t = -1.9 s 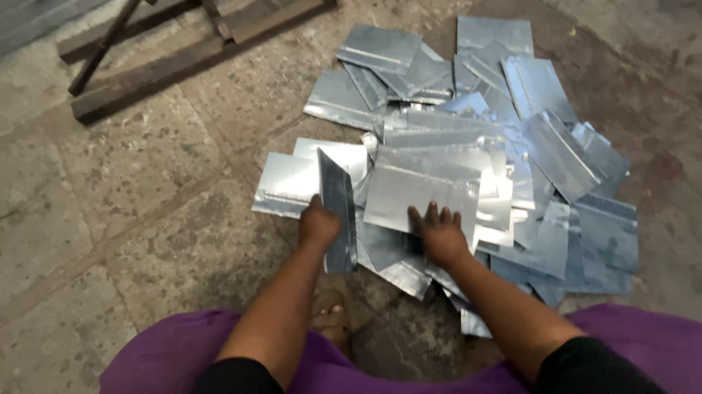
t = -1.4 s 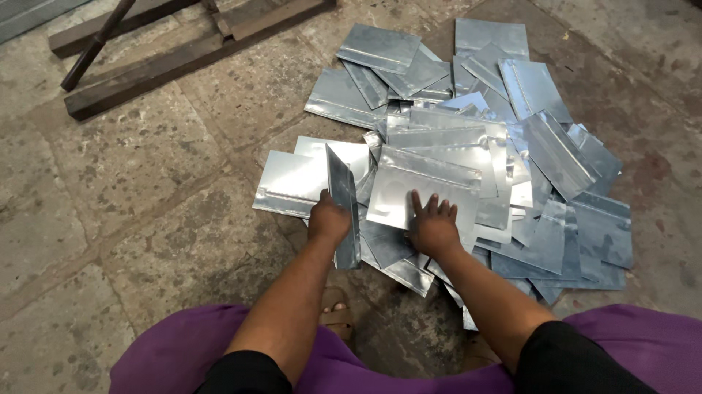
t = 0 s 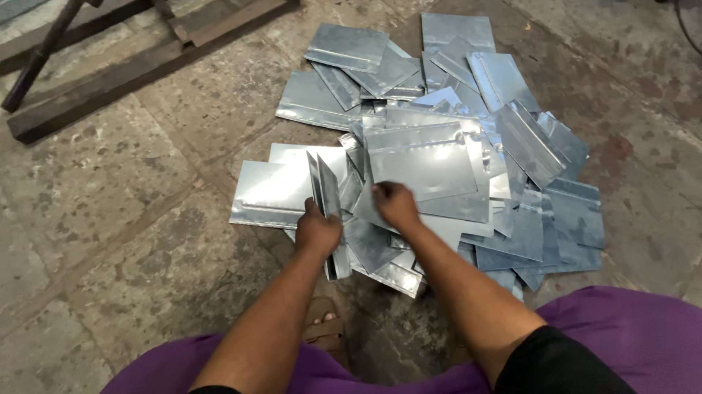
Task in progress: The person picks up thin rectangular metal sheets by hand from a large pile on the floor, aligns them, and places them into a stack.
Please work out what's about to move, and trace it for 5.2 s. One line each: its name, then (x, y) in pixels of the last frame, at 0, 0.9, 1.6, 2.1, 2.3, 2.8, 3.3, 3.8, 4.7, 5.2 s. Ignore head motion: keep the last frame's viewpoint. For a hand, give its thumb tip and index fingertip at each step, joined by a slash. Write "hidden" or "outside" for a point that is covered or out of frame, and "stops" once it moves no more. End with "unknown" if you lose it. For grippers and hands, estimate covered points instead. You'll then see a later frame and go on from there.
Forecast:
thin metal sheet: (422, 164) (421, 181) (416, 195) (419, 194) (419, 187) (369, 214) hidden hidden hidden hidden
thin metal sheet: hidden (431, 139) (431, 139) (431, 139) (431, 139) (431, 139) (431, 139) (440, 143) (441, 135) (405, 162)
left hand: (333, 213)/(313, 201) (329, 219)/(313, 202) (330, 218)/(314, 201) (331, 215)/(316, 203) (330, 212)/(317, 202) (331, 201)/(316, 202) (348, 203)/(317, 201) (331, 221)/(315, 202) (328, 223)/(310, 204) (335, 203)/(319, 206)
right hand: (373, 187)/(376, 187) (396, 241)/(392, 197) (400, 232)/(385, 205) (399, 228)/(396, 201) (399, 203)/(397, 187) (387, 173)/(390, 179) (353, 181)/(347, 183) (392, 184)/(408, 134) (401, 153)/(386, 125) (444, 95)/(439, 73)

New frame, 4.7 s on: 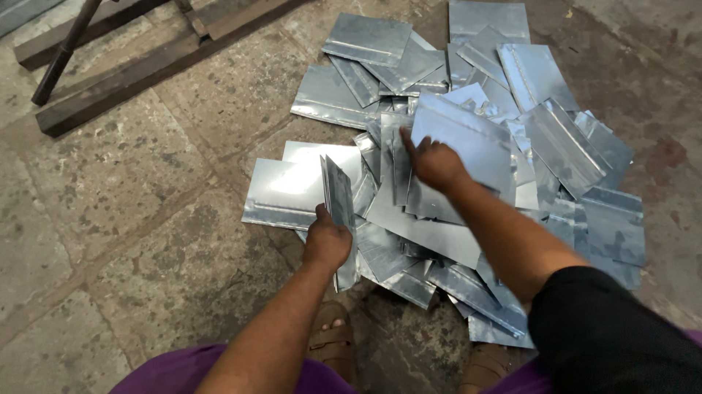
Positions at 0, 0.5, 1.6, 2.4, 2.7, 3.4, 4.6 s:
thin metal sheet: (462, 143) (421, 171) (342, 220) (339, 222) (338, 222) (379, 218) (336, 234)
left hand: (339, 227)/(322, 207) (347, 207)/(331, 209) (360, 205)/(333, 207) (369, 213)/(333, 208) (362, 209)/(332, 207) (335, 213)/(322, 199) (344, 200)/(332, 200)
right hand: (420, 156)/(405, 126) (468, 97)/(464, 72) (343, 196)/(361, 186) (338, 180)/(363, 169) (343, 178)/(365, 165) (403, 198)/(410, 183) (379, 226)/(361, 222)

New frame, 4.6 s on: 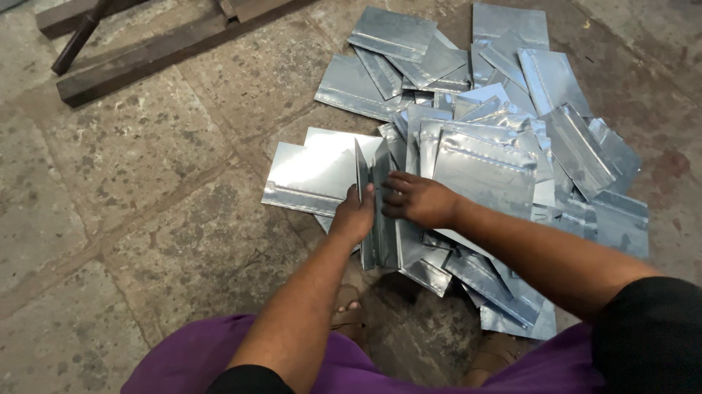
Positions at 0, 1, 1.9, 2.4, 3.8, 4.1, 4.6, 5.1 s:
stack of metal sheets: (364, 205) (365, 201) (360, 206) (349, 208) (362, 207) stops
thin metal sheet: (485, 175) (485, 175) (485, 178) (525, 137) hidden hidden hidden hidden
left hand: (370, 186)/(354, 187) (365, 207)/(347, 185) (359, 210)/(346, 191) (341, 202)/(333, 189) (359, 207)/(340, 188) stops
right hand: (404, 212)/(388, 208) (409, 198)/(403, 191) (523, 200)/(523, 205) (545, 164)/(559, 141) (421, 176)/(432, 160) (436, 215)/(460, 172) (518, 204)/(517, 208) (534, 182)/(535, 176)

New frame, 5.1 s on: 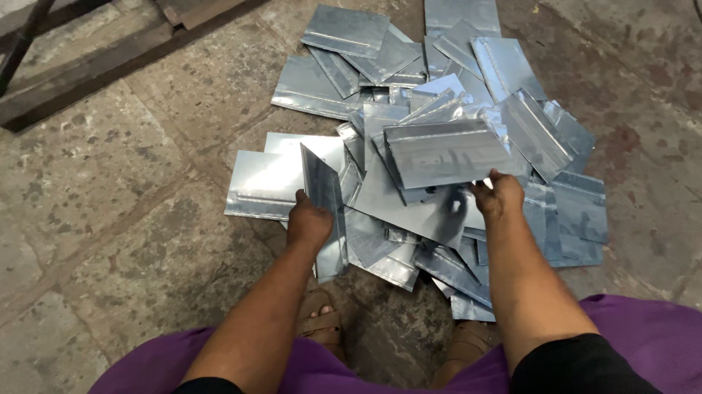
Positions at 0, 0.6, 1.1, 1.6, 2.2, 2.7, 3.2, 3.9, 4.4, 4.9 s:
thin metal sheet: (444, 153) (372, 208) hidden hidden hidden hidden hidden hidden hidden hidden
metal sheet with black logo: hidden (441, 150) (441, 150) (436, 151) (449, 150) (448, 180) (447, 167) hidden hidden hidden
left hand: (321, 208)/(302, 193) (326, 190)/(308, 195) (344, 204)/(313, 192) (330, 214)/(309, 194) (326, 213)/(309, 196) (332, 211)/(312, 196) (334, 190)/(316, 193) (348, 204)/(317, 191) (332, 212)/(312, 195) (333, 210)/(312, 193)
right hand: (493, 172)/(495, 165) (399, 161)/(394, 146) (365, 167)/(364, 165) (440, 180)/(459, 189) (451, 172)/(453, 172) (467, 206)/(468, 206) (478, 168)/(483, 162) (372, 197)/(367, 196) (477, 201)/(488, 211) (483, 190)/(493, 194)

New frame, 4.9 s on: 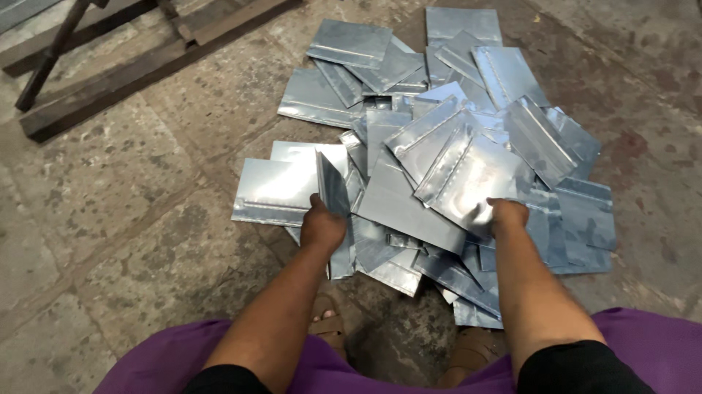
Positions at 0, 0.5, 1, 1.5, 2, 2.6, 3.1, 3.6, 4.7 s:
thin metal sheet: (472, 184) (432, 151) (355, 219) hidden hidden hidden hidden hidden hidden
thin metal sheet: (431, 140) (431, 140) (431, 140) (448, 152) (454, 155) (487, 173) (394, 181) hidden hidden
thin metal sheet: hidden hidden hidden hidden hidden (454, 146) (454, 146) (454, 146) (483, 139)
left hand: (336, 216)/(316, 199) (344, 197)/(324, 198) (347, 194)/(325, 196) (336, 219)/(317, 196) (332, 220)/(314, 199) (334, 217)/(316, 199) (339, 198)/(322, 198) (348, 205)/(318, 199) (333, 217)/(313, 198)
right hand: (487, 197)/(497, 201) (464, 151)/(466, 143) (357, 227)/(358, 206) (461, 177)/(480, 176) (458, 195)/(519, 195) (513, 176)/(515, 182) (417, 169)/(421, 169) (363, 202)/(353, 205) (527, 147)/(529, 143)

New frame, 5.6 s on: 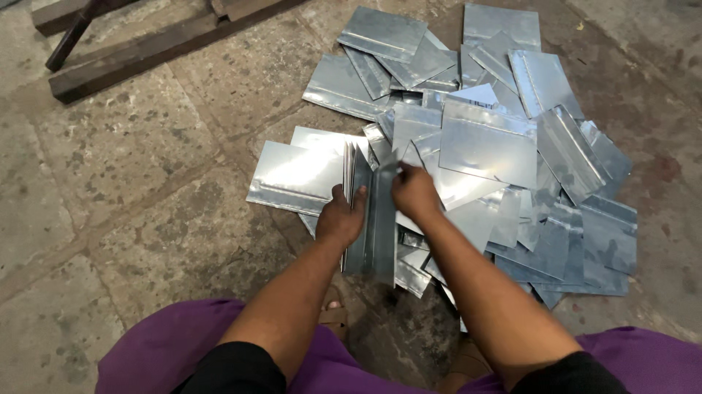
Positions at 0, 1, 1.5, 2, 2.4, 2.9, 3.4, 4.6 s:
stack of metal sheets: (354, 208) (359, 214) (348, 214) (323, 219) (287, 228) (287, 223) (306, 229) (293, 231)
thin metal sheet: (488, 142) (488, 142) (488, 142) (488, 142) (488, 142) (488, 142) (488, 142) (502, 132)
left hand: (362, 189)/(338, 188) (367, 208)/(342, 192) (347, 208)/(338, 206) (318, 212)/(309, 213) (282, 217)/(271, 218) (288, 219)/(281, 213) (305, 228)/(297, 223) (289, 227)/(263, 213)
right hand: (399, 177)/(399, 164) (375, 245)/(372, 259) (359, 226)/(352, 227) (334, 232)/(332, 231) (295, 237)/(304, 221) (299, 249)/(307, 230) (310, 246)/(309, 226) (555, 153)/(552, 156)

